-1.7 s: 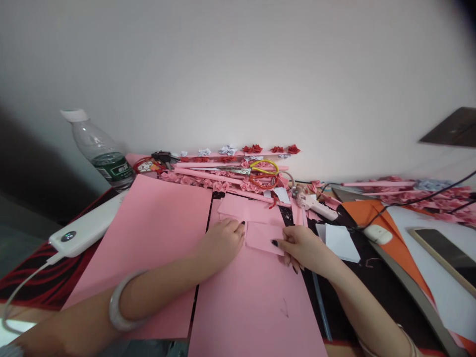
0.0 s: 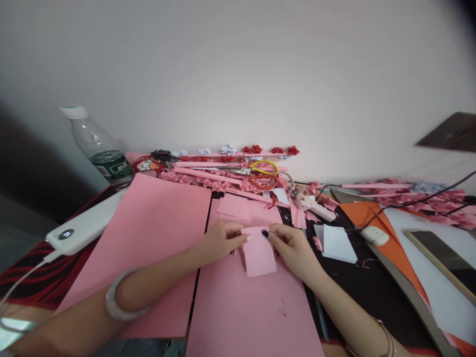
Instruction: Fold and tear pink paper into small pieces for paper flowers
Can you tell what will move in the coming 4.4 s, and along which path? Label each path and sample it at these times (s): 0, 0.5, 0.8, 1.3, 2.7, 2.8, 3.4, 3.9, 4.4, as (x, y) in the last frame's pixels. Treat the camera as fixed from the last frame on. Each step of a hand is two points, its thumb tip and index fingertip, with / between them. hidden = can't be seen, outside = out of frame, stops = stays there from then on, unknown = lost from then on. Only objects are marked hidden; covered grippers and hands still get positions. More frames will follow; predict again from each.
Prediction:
small pink paper square: (259, 251) (257, 241) (254, 238) (254, 239) (254, 241) (253, 241) (254, 242) (255, 260) (255, 257)
left hand: (250, 237)/(243, 247) (253, 235)/(256, 245) (249, 228)/(255, 235) (248, 230)/(257, 229) (249, 231)/(258, 233) (249, 231)/(258, 234) (249, 232)/(256, 237) (253, 247)/(243, 261) (253, 250)/(245, 258)
right hand: (267, 232)/(270, 246) (274, 235)/(261, 224) (269, 243)/(253, 226) (269, 243)/(251, 226) (267, 245)/(248, 230) (267, 245)/(248, 230) (268, 246)/(249, 230) (259, 243)/(263, 254) (257, 241)/(262, 253)

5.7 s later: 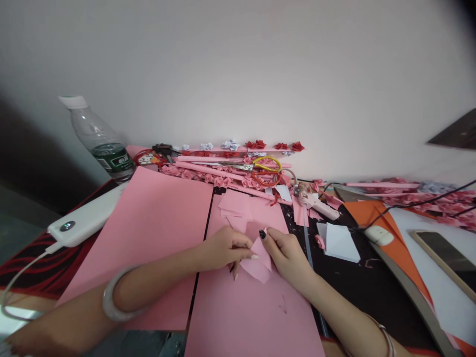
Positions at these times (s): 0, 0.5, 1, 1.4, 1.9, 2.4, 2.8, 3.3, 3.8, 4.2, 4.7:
small pink paper square: (258, 260) (258, 259) (253, 260) (252, 266) stops
left hand: (255, 256)/(242, 262) (255, 256)/(241, 262) (252, 249)/(235, 256) (252, 254)/(234, 258) (253, 256)/(236, 260) (252, 255)/(236, 261) (249, 258)/(235, 262) (251, 256)/(234, 262) (251, 256)/(233, 263) (251, 256)/(233, 258) (252, 258)/(235, 256)
right hand: (262, 235)/(275, 250) (261, 236)/(275, 252) (262, 236)/(273, 251) (262, 238)/(270, 246) (266, 232)/(268, 246) (260, 241)/(268, 248) (258, 244)/(270, 251) (256, 244)/(270, 253) (267, 229)/(271, 255) (264, 232)/(272, 255) (259, 243)/(273, 257)

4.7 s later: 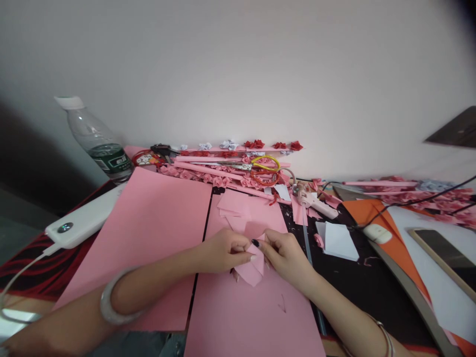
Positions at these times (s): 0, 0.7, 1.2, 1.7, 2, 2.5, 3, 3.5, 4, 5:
small pink paper square: (251, 265) (254, 261) (251, 247) (250, 238) (253, 263) (253, 262) (251, 237) (254, 230) stops
left hand: (251, 257)/(234, 256) (252, 263)/(241, 256) (250, 238)/(231, 243) (246, 231)/(229, 238) (250, 252)/(232, 254) (249, 251)/(234, 254) (248, 231)/(232, 240) (251, 236)/(251, 219) (248, 234)/(254, 220) (249, 235)/(255, 224)
right hand: (258, 242)/(272, 256) (258, 243)/(271, 256) (258, 235)/(269, 251) (259, 234)/(267, 252) (258, 236)/(268, 251) (262, 231)/(265, 243) (264, 233)/(265, 225) (262, 237)/(257, 225) (263, 238)/(257, 222) (267, 234)/(264, 228)

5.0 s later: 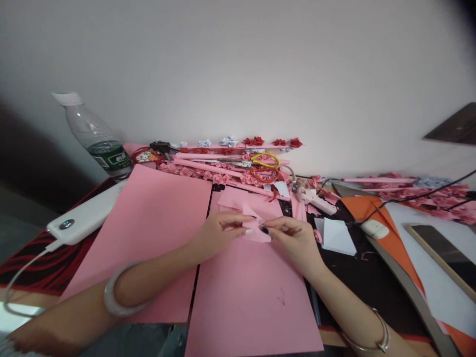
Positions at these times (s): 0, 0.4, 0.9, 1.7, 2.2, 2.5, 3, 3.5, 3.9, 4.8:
small pink paper square: (255, 226) (254, 228) (255, 232) (252, 236) (252, 238) (252, 239) (252, 240) (252, 239) (252, 240) (253, 246)
left hand: (249, 230)/(255, 220) (251, 236)/(255, 217) (254, 236)/(261, 224) (250, 232)/(257, 240) (250, 235)/(258, 242) (252, 236)/(259, 242) (252, 237)/(245, 248) (251, 238)/(251, 247) stops
right hand: (266, 229)/(263, 224) (265, 232)/(261, 222) (264, 233)/(262, 223) (261, 232)/(262, 233) (262, 230)/(266, 238) (262, 232)/(269, 240) (264, 233)/(268, 242) (261, 238)/(265, 240) (260, 238)/(261, 238) (260, 237)/(269, 248)

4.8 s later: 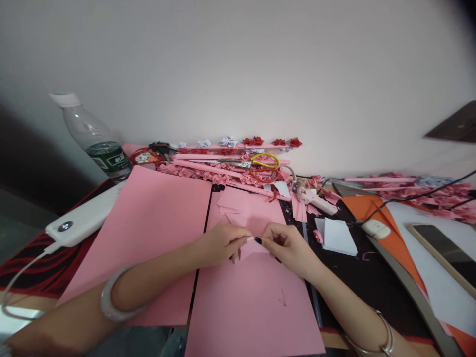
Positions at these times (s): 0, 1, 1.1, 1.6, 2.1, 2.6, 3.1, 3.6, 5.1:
small pink paper square: (253, 247) (258, 237) (255, 241) (253, 232) (258, 232) (247, 236) (253, 232) stops
left hand: (249, 239)/(252, 248) (245, 225)/(248, 224) (247, 232)/(252, 235) (241, 226)/(246, 233) (250, 241)/(256, 224) (244, 226)/(248, 234) (247, 234)/(255, 212) (246, 231)/(254, 222) (242, 225)/(248, 227)
right hand: (260, 238)/(269, 249) (268, 230)/(272, 239) (265, 233)/(265, 241) (276, 225)/(270, 231) (268, 225)/(267, 237) (263, 233)/(263, 235) (267, 227)/(262, 218) (264, 232)/(258, 221) (278, 223)/(269, 222)

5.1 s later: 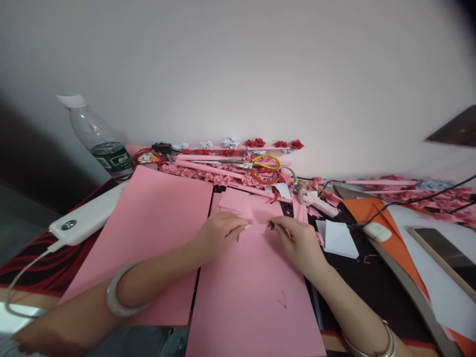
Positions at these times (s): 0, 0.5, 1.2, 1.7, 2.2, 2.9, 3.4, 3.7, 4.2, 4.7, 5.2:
left hand: (243, 226)/(249, 228) (249, 232)/(255, 234) (252, 233)/(254, 228) (251, 237)/(255, 219) (251, 240)/(255, 215) (248, 236)/(251, 234) (251, 238)/(256, 237) (248, 233)/(252, 238) (241, 225)/(248, 227) (248, 232)/(251, 235) (240, 218)/(245, 222)
right hand: (279, 225)/(270, 223) (267, 236)/(260, 239) (271, 228)/(268, 235) (270, 225)/(262, 223) (269, 236)/(266, 222) (266, 234)/(256, 228) (264, 234)/(262, 241) (266, 237)/(259, 241) (280, 223)/(271, 223) (267, 238)/(261, 244) (276, 228)/(273, 236)

